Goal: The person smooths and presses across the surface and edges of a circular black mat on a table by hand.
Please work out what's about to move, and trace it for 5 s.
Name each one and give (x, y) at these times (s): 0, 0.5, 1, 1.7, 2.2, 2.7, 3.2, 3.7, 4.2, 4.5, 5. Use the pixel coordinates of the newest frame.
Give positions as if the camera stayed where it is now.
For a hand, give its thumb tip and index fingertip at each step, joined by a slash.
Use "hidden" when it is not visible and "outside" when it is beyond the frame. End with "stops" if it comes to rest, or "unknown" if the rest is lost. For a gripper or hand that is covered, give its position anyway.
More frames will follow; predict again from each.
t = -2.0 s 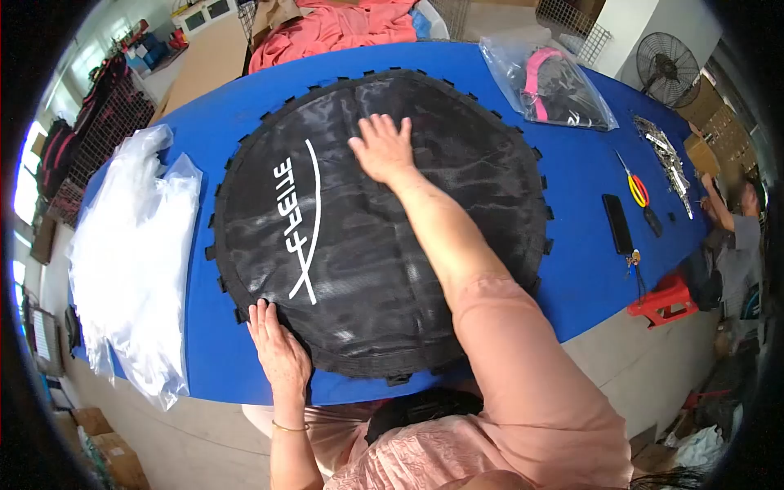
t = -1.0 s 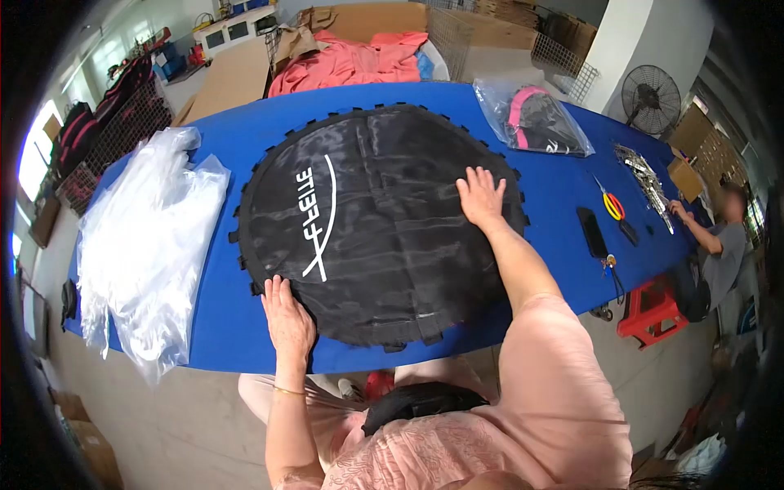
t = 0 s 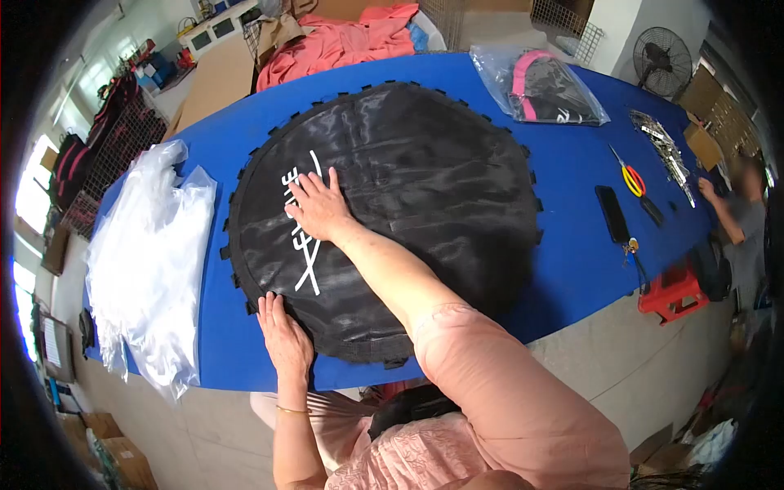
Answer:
left hand: (286, 317)/(277, 296) (289, 316)/(278, 294) (290, 319)/(279, 296) (287, 317)/(278, 296) (288, 315)/(278, 293) (295, 312)/(283, 296) (328, 347)/(302, 330) stops
right hand: (290, 206)/(294, 180) (428, 174)/(436, 152) (434, 142)/(447, 123) (304, 196)/(312, 171) (460, 176)/(472, 157) (422, 247)/(425, 217) (308, 260)/(304, 230) (429, 171)/(428, 152) (403, 239)/(394, 208) (275, 284)/(262, 256) (337, 217)/(333, 199)

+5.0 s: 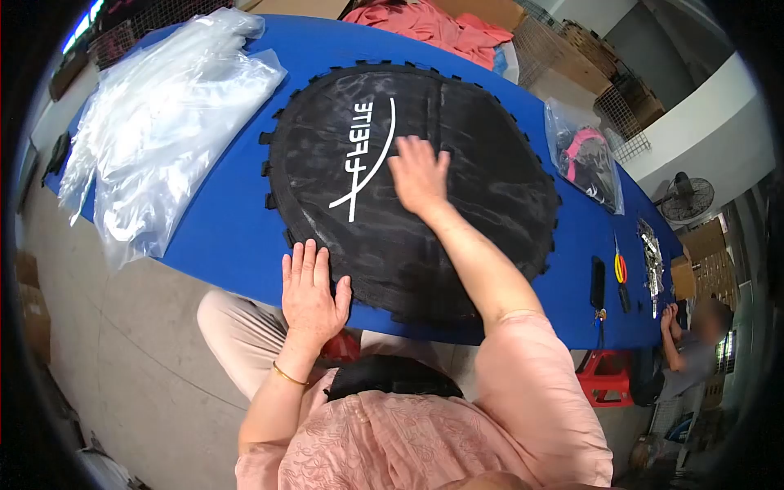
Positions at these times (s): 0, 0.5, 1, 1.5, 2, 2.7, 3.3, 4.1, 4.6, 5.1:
right hand: (396, 163)/(400, 147) (500, 206)/(507, 187) (312, 206)/(306, 171) (293, 201)/(295, 168) (498, 206)/(507, 188) (339, 159)/(349, 131) (500, 186)/(513, 172) (359, 155)/(373, 129) (430, 215)/(438, 184) (436, 251)/(436, 216)

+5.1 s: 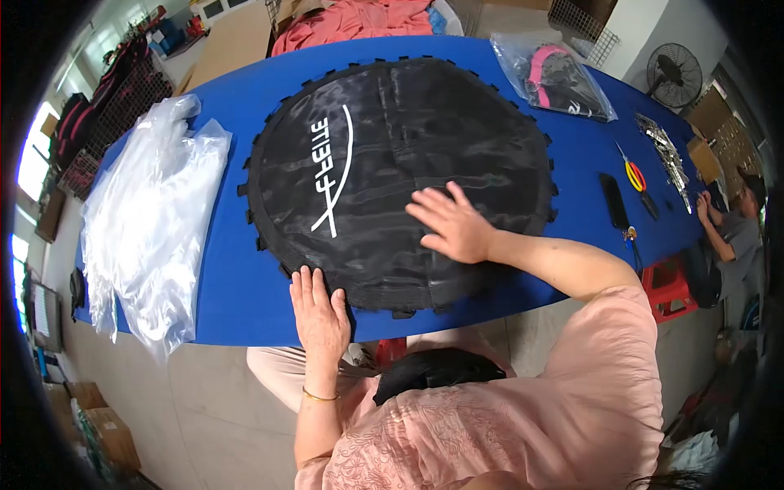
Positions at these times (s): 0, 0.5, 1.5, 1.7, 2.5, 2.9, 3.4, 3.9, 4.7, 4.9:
small black ring: hidden hidden hidden hidden (459, 252) (360, 265) (393, 267) (363, 272) (341, 271) (335, 271)
left hand: (338, 290)/(316, 271) (339, 292)/(315, 272) (330, 288)/(310, 278) (302, 283)/(286, 270) (465, 283)/(458, 258) (375, 288)/(359, 269) (404, 293)/(393, 272) (360, 287)/(364, 276) (343, 281)/(339, 265) (338, 281)/(331, 267)
right hand: (426, 239)/(413, 206) (287, 202)/(282, 170) (458, 201)/(460, 173) (446, 201)/(447, 176) (464, 160)/(450, 154) (474, 161)/(465, 152) (473, 164)/(464, 151) (471, 164)/(463, 153) stops

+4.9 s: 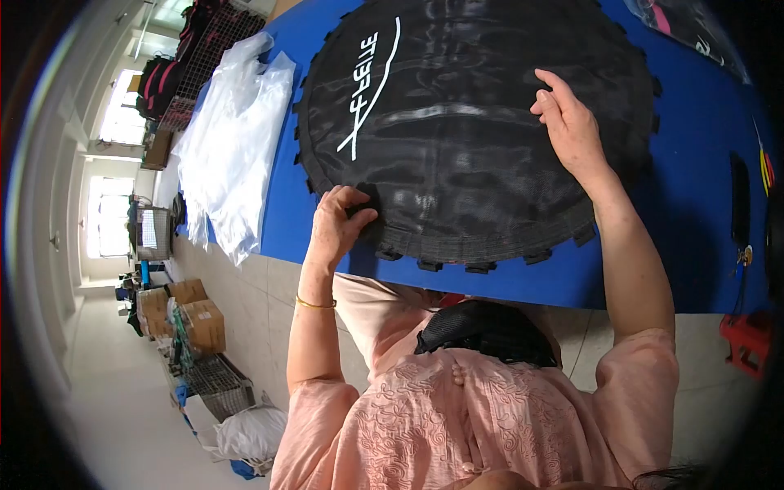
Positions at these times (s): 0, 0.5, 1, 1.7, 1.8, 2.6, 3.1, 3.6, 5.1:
small black ring: (370, 205) (408, 211) (398, 213) (385, 205) (398, 208) (440, 207) (405, 146) (540, 207) hidden
left hand: (371, 215)/(365, 200) (408, 223)/(403, 205) (400, 223)/(395, 206) (385, 216)/(380, 199) (398, 222)/(395, 203) (437, 223)/(439, 202) (395, 166)/(404, 145) (504, 239)/(539, 211) (372, 151)/(385, 114)
right hand: (542, 95)/(537, 74) (541, 95)/(537, 75) (538, 96)/(535, 75) (539, 95)/(536, 75) (539, 96)/(536, 74) (540, 95)/(537, 74) (539, 94)/(537, 74) (568, 78)/(566, 61) (562, 85)/(560, 65)

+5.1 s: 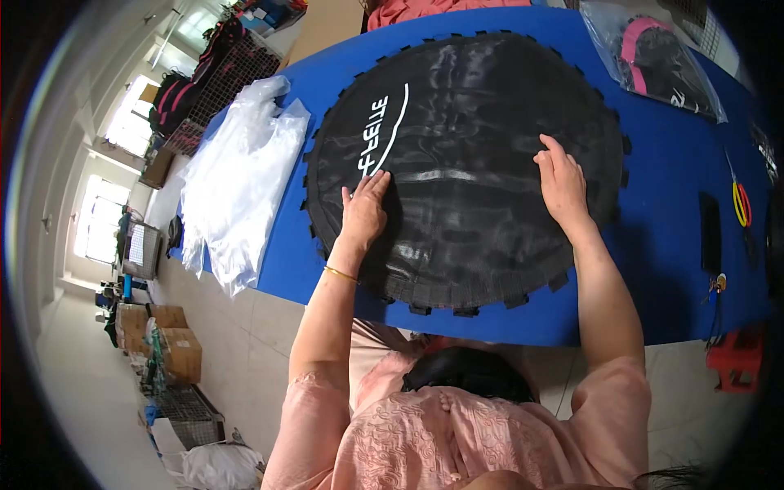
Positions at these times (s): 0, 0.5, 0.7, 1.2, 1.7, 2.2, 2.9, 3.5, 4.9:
small black ring: hidden hidden hidden hidden hidden hidden hidden (366, 255) (420, 267)
left hand: (374, 206)/(389, 174) (342, 231)/(354, 199) (320, 231)/(330, 199) (331, 255)/(340, 220) (326, 217)/(331, 187) (336, 248)/(339, 214) (333, 258)/(345, 223) (354, 292)/(375, 257) (406, 304)/(429, 273)

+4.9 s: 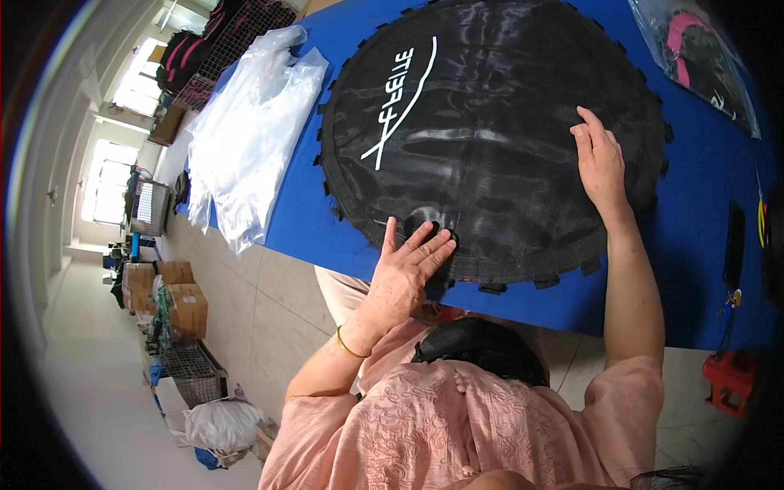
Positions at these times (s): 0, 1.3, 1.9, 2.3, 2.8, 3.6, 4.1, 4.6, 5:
small black ring: (443, 233) (399, 208) (389, 217) (391, 218) (412, 221) (399, 218) (415, 231) (406, 223) hidden
left hand: (425, 272)/(453, 241) (374, 219)/(388, 205) (383, 222)/(387, 207) (387, 225)/(386, 212) (405, 231)/(402, 218) (395, 228)/(386, 214) (410, 234)/(399, 223) (402, 233)/(391, 220) (373, 211)/(363, 202)

